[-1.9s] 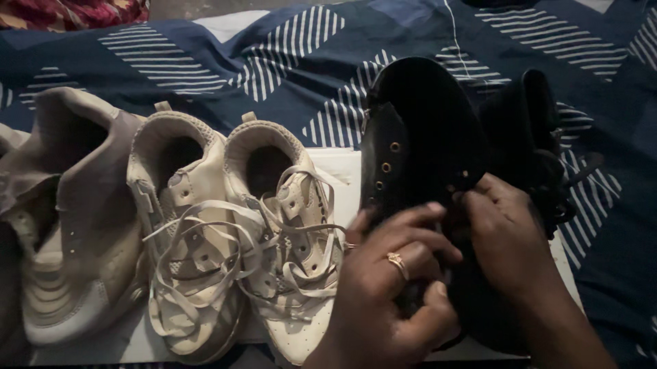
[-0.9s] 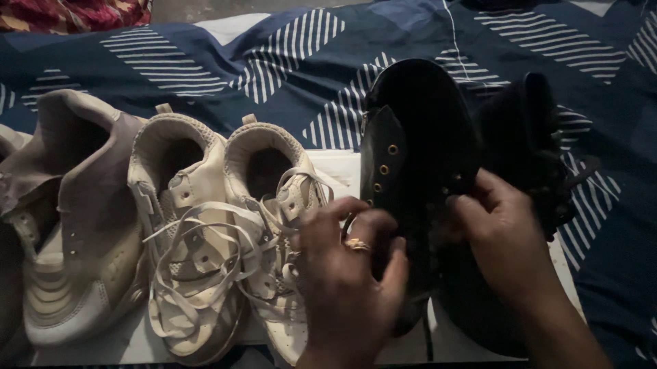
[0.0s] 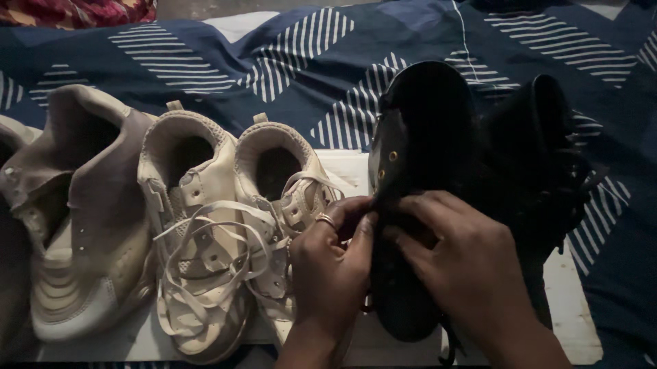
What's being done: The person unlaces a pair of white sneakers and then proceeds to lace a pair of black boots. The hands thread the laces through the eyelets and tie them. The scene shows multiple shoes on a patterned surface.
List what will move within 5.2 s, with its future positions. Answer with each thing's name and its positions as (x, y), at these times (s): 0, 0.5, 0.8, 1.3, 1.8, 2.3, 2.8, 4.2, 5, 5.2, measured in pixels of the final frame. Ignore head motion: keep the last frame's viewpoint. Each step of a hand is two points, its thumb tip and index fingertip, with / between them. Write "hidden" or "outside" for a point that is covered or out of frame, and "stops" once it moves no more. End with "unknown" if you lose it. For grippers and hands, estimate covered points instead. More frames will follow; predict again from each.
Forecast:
black bootlace: (395, 220) (415, 217) (393, 216) (391, 218) (397, 209) (406, 206) (398, 206) (392, 215) (422, 220) (414, 220)
right hand: (396, 235)/(398, 204) (424, 215)/(429, 216) (395, 220)/(406, 209) (390, 227)/(401, 211) (396, 218)/(415, 187) (419, 207)/(419, 199) (414, 213)/(418, 188) (401, 228)/(410, 204) (447, 200)/(452, 218) (439, 213)/(440, 225)

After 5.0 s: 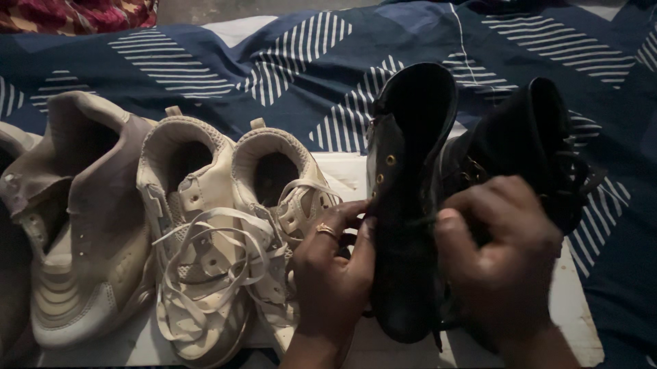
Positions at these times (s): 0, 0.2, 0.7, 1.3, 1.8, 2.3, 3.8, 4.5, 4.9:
black ankle boot: (408, 199) (406, 199) (404, 198) (421, 200) stops
black bootlace: (421, 221) (413, 222) (392, 268) (392, 268) (411, 248) (408, 237) (415, 249) (421, 258) (412, 256)
left hand: (365, 223)/(367, 207) (364, 222)/(364, 205) (370, 225)/(357, 199) (394, 236)/(408, 205) (406, 256)/(395, 257) (394, 229)/(391, 222) (415, 267)/(406, 238) (419, 275)/(407, 255) (413, 261)/(400, 241)
right hand: (445, 202)/(451, 219) (438, 215)/(439, 226) (400, 217)/(439, 176) (459, 203)/(446, 193) (458, 199)/(447, 191) (458, 201)/(444, 183) (461, 203)/(447, 196) stops

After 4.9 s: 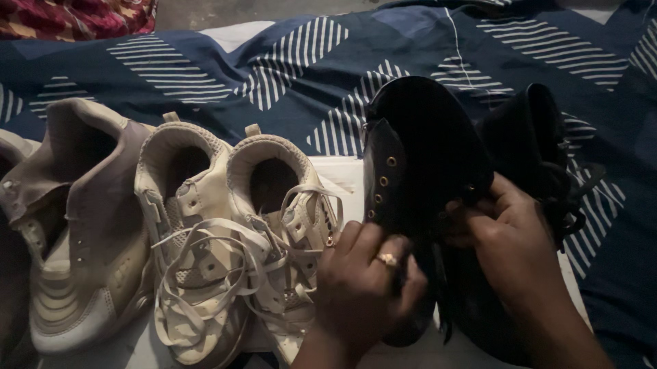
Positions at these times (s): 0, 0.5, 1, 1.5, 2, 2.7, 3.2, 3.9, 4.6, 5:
black ankle boot: (418, 202) (418, 203) (416, 203) (416, 202) (410, 201) (402, 202) stops
black bootlace: (411, 256) (417, 254) (411, 247) (416, 264) (415, 264) (395, 269) (407, 238) (406, 246) (403, 244) (415, 246)
left hand: (411, 261)/(399, 242) (410, 254)/(408, 242) (411, 250)/(398, 253) (414, 273)/(398, 274) (441, 289)/(428, 277) (449, 325)/(434, 314) (386, 244)/(386, 224) (401, 266)/(402, 248) (395, 248)/(395, 237) (383, 243)/(386, 222)
right hand: (459, 200)/(448, 197) (459, 201)/(446, 198) (457, 204)/(444, 196) (458, 204)/(442, 192) (452, 194)/(464, 199) (399, 253)/(396, 247) (427, 229)/(410, 233) (410, 237)/(402, 235) (409, 235)/(411, 253) (434, 247)/(417, 226)

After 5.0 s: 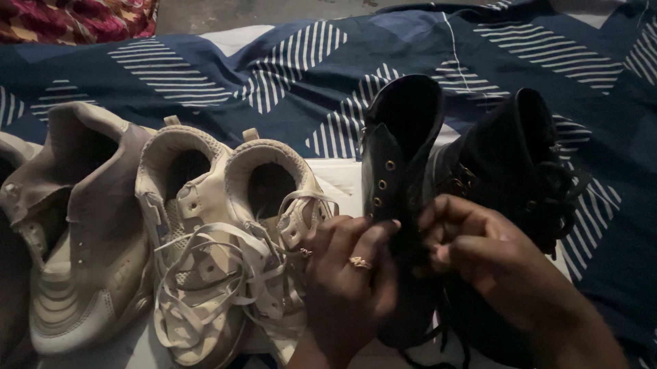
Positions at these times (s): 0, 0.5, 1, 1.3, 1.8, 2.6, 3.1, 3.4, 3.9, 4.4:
black bootlace: (416, 249) (405, 251) (413, 252) (409, 247) (411, 251) (415, 250) (430, 275) (401, 243) (391, 255) (400, 253)
left hand: (384, 246)/(387, 224) (398, 250)/(398, 243) (386, 249)/(382, 222) (397, 248)/(390, 240) (393, 269)/(387, 237) (396, 247)/(389, 233) (419, 274)/(417, 263) (393, 260)/(387, 239) (374, 267)/(374, 224) (415, 281)/(416, 261)
right hand: (435, 250)/(418, 229) (413, 247)/(407, 252) (428, 251)/(426, 256) (422, 233)/(405, 243) (433, 254)/(425, 252) (444, 234)/(436, 245) (415, 248)/(414, 273) (406, 226)/(416, 260) (398, 254)/(396, 260) (402, 228)/(406, 263)

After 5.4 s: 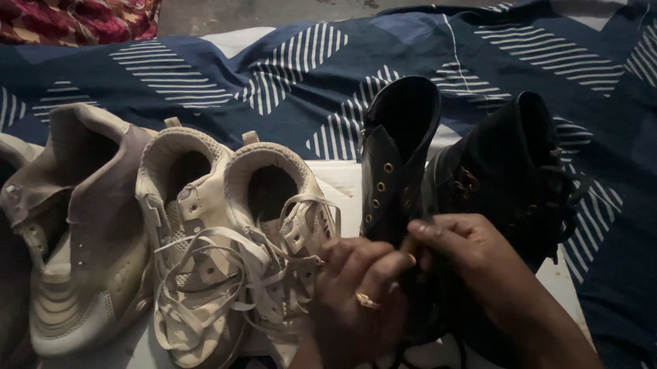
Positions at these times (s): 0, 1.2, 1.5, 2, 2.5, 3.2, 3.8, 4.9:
black ankle boot: (397, 207) (413, 196) stops
black ankle boot: (495, 209) (503, 218) (506, 211) (505, 218) (512, 223) (509, 206) (508, 210) (517, 209)
black bootlace: (558, 200) (529, 192) (539, 192) (573, 191) (561, 185) (568, 190) (581, 196) (575, 190)
left hand: (397, 280)/(403, 255) (507, 223)/(509, 154) (522, 214)/(518, 164) (532, 208)/(529, 177) (511, 203)/(521, 177) (522, 199)/(528, 165) (532, 194)/(536, 181) (528, 210)/(522, 166)
right hand: (407, 219)/(400, 255) (508, 234)/(519, 207) (522, 219)/(527, 203) (546, 215)/(540, 201) (522, 214)/(521, 191) (571, 205)/(573, 189) (590, 200)/(566, 217) (531, 195)/(521, 157)

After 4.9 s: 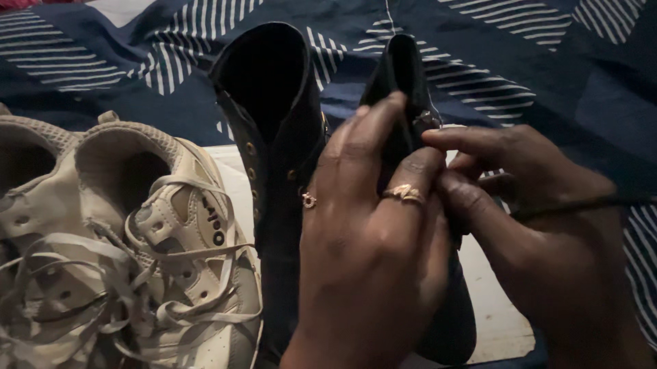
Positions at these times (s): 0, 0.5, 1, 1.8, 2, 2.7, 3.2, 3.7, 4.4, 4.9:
black bootlace: (443, 179) (430, 189) (433, 191) (433, 199) (449, 199) (424, 182) (447, 200) (432, 182) (440, 205) (433, 205)
left hand: (434, 200)/(424, 149) (402, 184)/(397, 154) (416, 211)/(417, 177) (426, 207)/(432, 183) (435, 204)/(444, 181) (380, 200)/(355, 141) (389, 173)/(374, 131) (423, 228)/(411, 147) (421, 220)/(412, 177) (424, 230)/(402, 169)
right hand: (450, 180)/(437, 138) (426, 203)/(437, 167) (480, 189)/(478, 175) (437, 203)/(436, 165) (452, 194)/(450, 174) (533, 176)/(504, 167) (618, 210)/(535, 218) (409, 200)/(429, 142) (462, 178)/(441, 168) (465, 177)/(451, 164)

